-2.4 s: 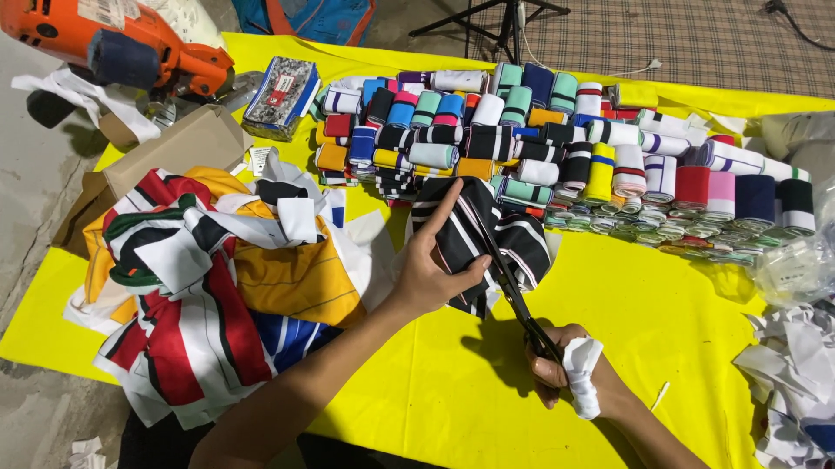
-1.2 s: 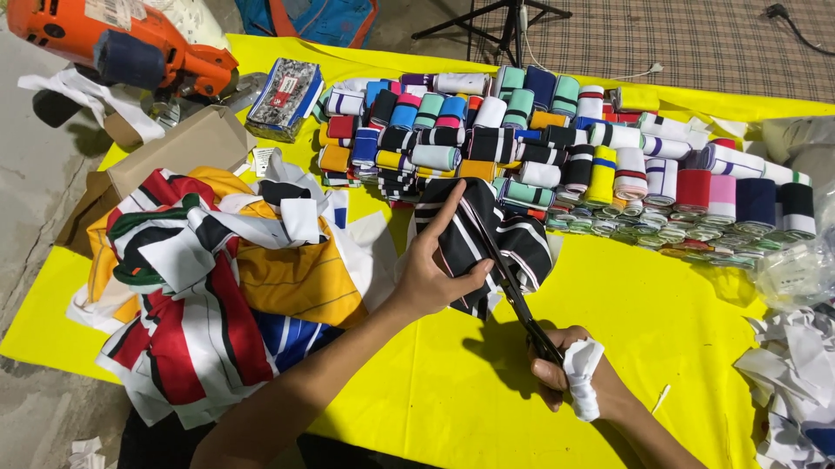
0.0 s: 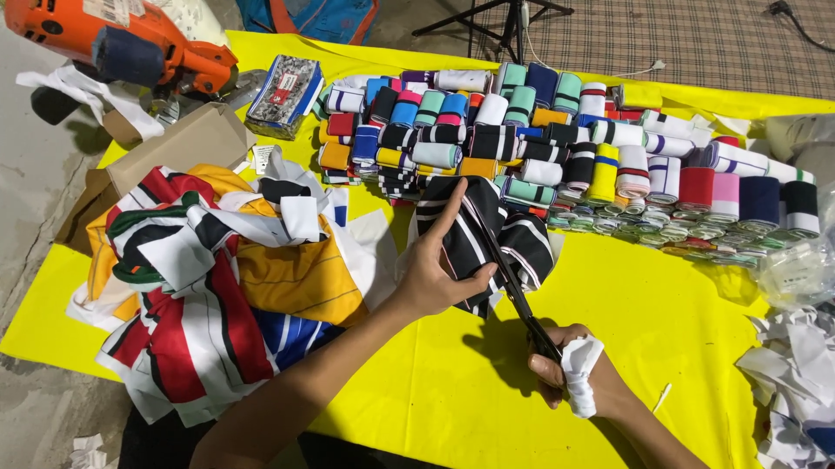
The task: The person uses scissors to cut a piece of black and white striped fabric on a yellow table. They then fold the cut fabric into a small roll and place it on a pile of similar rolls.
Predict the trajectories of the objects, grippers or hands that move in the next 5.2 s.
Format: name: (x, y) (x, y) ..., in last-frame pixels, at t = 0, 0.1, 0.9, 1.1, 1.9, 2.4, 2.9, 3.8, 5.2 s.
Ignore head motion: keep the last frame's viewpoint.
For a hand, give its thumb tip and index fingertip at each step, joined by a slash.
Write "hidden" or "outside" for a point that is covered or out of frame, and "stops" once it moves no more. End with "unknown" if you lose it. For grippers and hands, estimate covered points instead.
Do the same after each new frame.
left hand: (491, 266)/(463, 181) (492, 266)/(463, 182) (472, 234)/(452, 178) (480, 248)/(456, 174) (485, 254)/(465, 185) (486, 259)/(467, 185) (485, 260)/(466, 184) (485, 258)/(469, 181) (466, 226)/(453, 178)

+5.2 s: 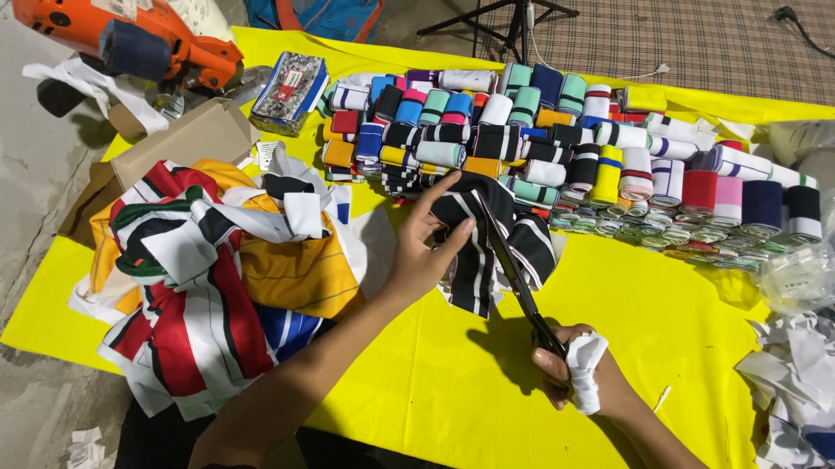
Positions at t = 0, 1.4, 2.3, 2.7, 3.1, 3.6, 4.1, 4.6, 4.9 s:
left hand: (469, 224)/(457, 176) (486, 252)/(472, 181) (489, 260)/(473, 180) (488, 258)/(472, 179) (486, 254)/(472, 177) (479, 241)/(464, 179) (485, 249)/(471, 179) (479, 234)/(473, 188) (481, 238)/(471, 186)
right hand: (531, 352)/(554, 370) (529, 356)/(544, 371) (531, 358)/(542, 371) (527, 353)/(549, 372) (523, 354)/(558, 373) (539, 362)/(538, 370) stops

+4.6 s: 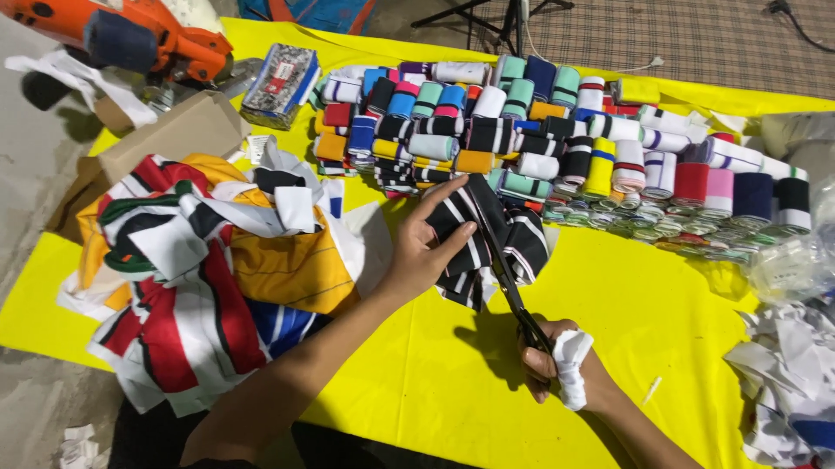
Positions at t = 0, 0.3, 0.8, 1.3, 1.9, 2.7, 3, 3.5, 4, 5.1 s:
left hand: (471, 227)/(465, 181) (473, 231)/(463, 179) (478, 241)/(466, 175) (479, 242)/(465, 172) (479, 243)/(463, 172) (469, 229)/(458, 170) (474, 239)/(465, 172) (476, 242)/(465, 173) stops

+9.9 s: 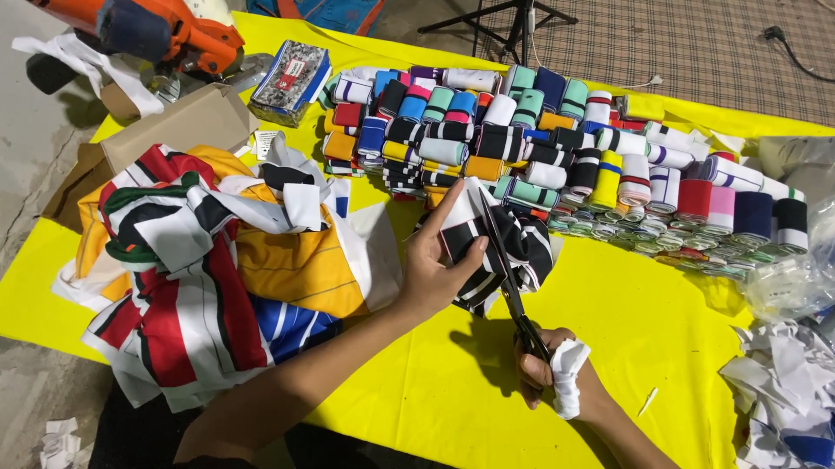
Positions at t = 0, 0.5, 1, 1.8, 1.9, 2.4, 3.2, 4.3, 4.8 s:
large black scissors with white-wrapped handle: (515, 305) (514, 304) (513, 305) (515, 304) (514, 303) (520, 301) (539, 310) (551, 313) (549, 315)
left hand: (486, 244)/(461, 184) (486, 243)/(461, 183) (485, 243)/(462, 184) (487, 248)/(465, 185) (487, 246)/(465, 185) (480, 235)/(453, 179) (451, 196)/(454, 177) (468, 238)/(473, 191) (488, 263)/(501, 215)
right hand: (525, 360)/(524, 370) (521, 358)/(524, 369) (513, 357)/(528, 371) (513, 358)/(531, 371) (513, 356)/(530, 374) (518, 351)/(543, 371) (583, 368)/(583, 378) (604, 373)/(592, 382) (589, 370)/(582, 376)

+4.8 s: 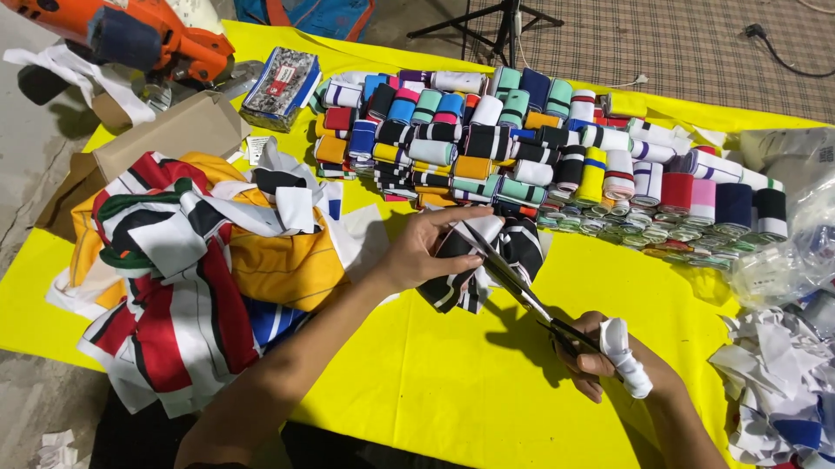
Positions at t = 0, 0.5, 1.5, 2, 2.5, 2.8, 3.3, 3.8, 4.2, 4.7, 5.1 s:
left hand: (477, 261)/(490, 214) (479, 263)/(492, 220) (483, 264)/(492, 216) (484, 265)/(492, 209) (486, 266)/(492, 205) (486, 268)/(492, 207) (487, 274)/(498, 214) (489, 276)/(501, 216) (489, 276)/(500, 216) (492, 283)/(504, 223) (492, 284)/(505, 221)
right hand: (579, 363)/(574, 370) (580, 363)/(576, 370) (574, 362)/(572, 364) (570, 359)/(569, 367) (569, 360)/(572, 368) (569, 360)/(578, 371) (568, 357)/(573, 352) (564, 361)/(563, 365) (559, 357)/(568, 369) (559, 361)/(570, 372) (555, 356)/(573, 361)

